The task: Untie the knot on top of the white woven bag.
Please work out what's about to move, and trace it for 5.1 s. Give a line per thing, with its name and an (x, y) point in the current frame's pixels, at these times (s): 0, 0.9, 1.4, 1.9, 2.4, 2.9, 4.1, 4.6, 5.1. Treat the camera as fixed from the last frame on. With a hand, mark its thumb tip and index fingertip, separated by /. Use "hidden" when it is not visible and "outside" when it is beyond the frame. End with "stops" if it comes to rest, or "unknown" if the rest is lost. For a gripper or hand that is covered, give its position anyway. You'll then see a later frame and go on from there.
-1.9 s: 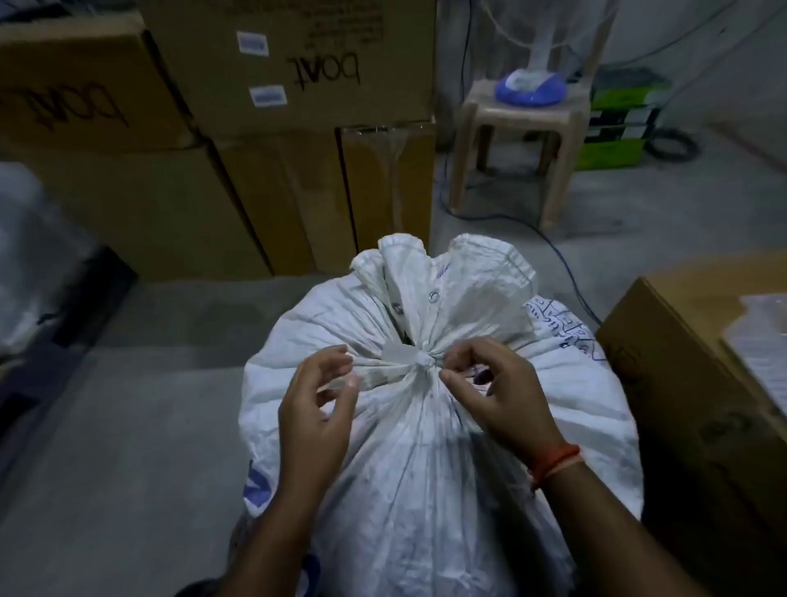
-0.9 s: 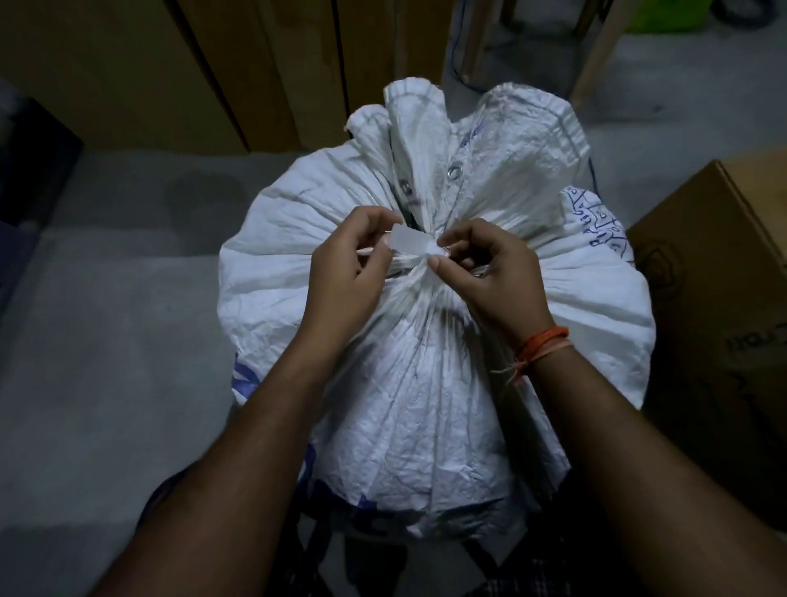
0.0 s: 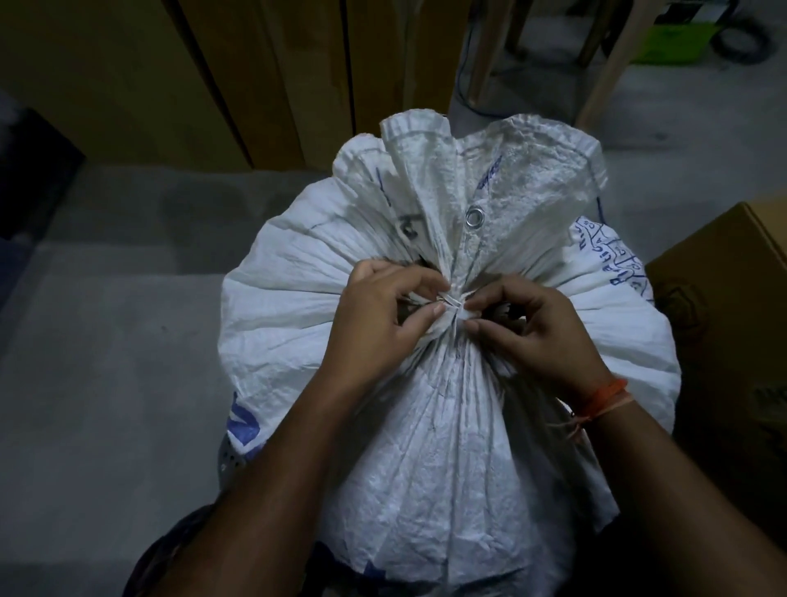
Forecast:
white plastic tie cord: (454, 302) (461, 308) (460, 310) (460, 311) stops
left hand: (438, 306)/(442, 288) (448, 304)/(444, 298) (446, 304)/(449, 296) (452, 307)/(460, 280) (455, 307)/(467, 300) (453, 308)/(456, 309) (446, 302)/(446, 305) (446, 307)/(451, 313) (455, 311)/(463, 291)

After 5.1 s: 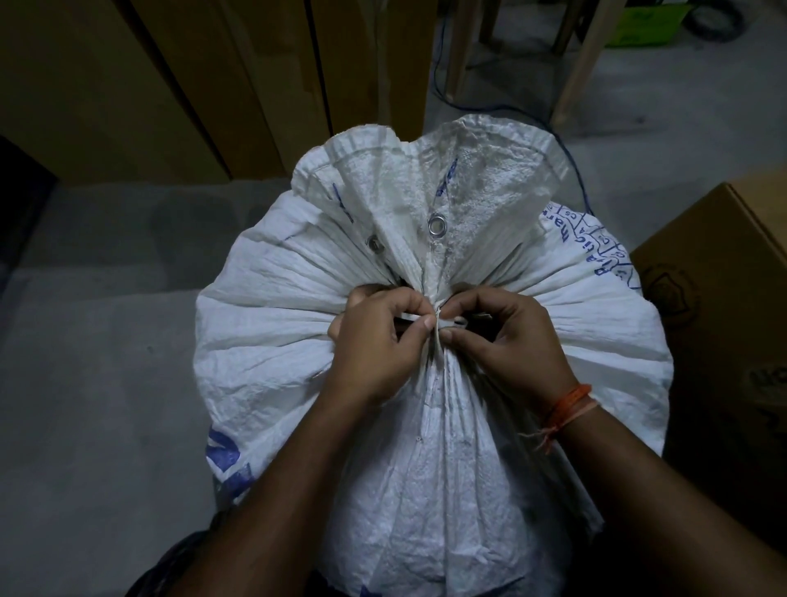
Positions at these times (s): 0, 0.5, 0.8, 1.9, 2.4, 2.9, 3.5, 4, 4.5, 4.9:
left hand: (436, 316)/(443, 294) (429, 310)/(425, 303) (430, 310)/(427, 312) (428, 313)/(425, 311) (436, 313)/(433, 310) (426, 311)/(423, 309) (429, 313)/(426, 312) (434, 315)/(435, 316) (428, 311)/(420, 304) (428, 311)/(424, 308)

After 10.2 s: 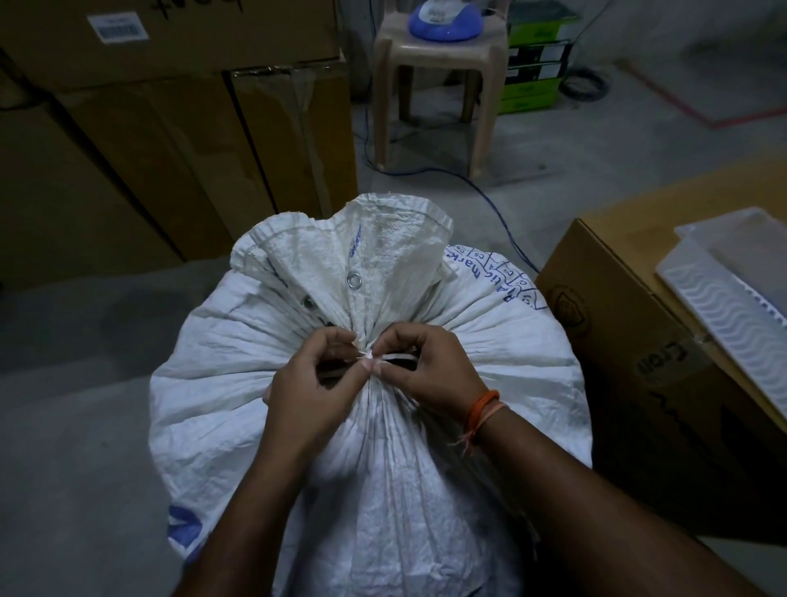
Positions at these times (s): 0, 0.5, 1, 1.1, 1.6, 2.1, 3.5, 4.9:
left hand: (373, 359)/(357, 342) (359, 354)/(355, 346) (356, 353)/(359, 344) (356, 355)/(359, 346) (361, 351)/(363, 340) (358, 357)/(362, 353) stops
right hand: (372, 363)/(379, 356) (380, 368)/(389, 361) (411, 405)/(415, 397) (395, 402)/(416, 398) (387, 364)/(389, 361) (382, 364)/(391, 365) (382, 369)/(383, 366) (393, 370)/(391, 362)

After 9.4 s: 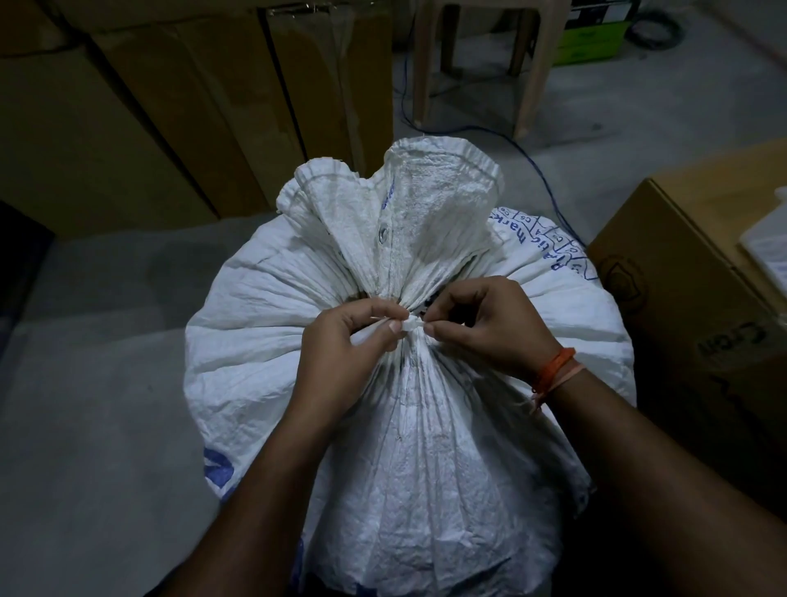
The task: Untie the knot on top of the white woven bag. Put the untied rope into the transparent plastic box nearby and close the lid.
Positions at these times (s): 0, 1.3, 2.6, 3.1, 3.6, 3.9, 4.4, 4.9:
white plastic tie cord: (412, 324) (411, 321) (456, 320) (550, 386) (647, 400) (693, 375) outside outside
white woven bag: (409, 377) (409, 377) (409, 377) (423, 374) (405, 377) (403, 359) stops
left hand: (393, 323)/(402, 319) (394, 323)/(401, 313) (353, 360)/(363, 343) (453, 433)/(468, 402) (507, 369)/(546, 366) (533, 366)/(577, 364) outside outside
right hand: (429, 329)/(431, 325) (406, 340)/(409, 310) (470, 339)/(468, 334) (574, 415)/(572, 427) (715, 506)/(722, 510) (728, 473)/(741, 473) outside outside

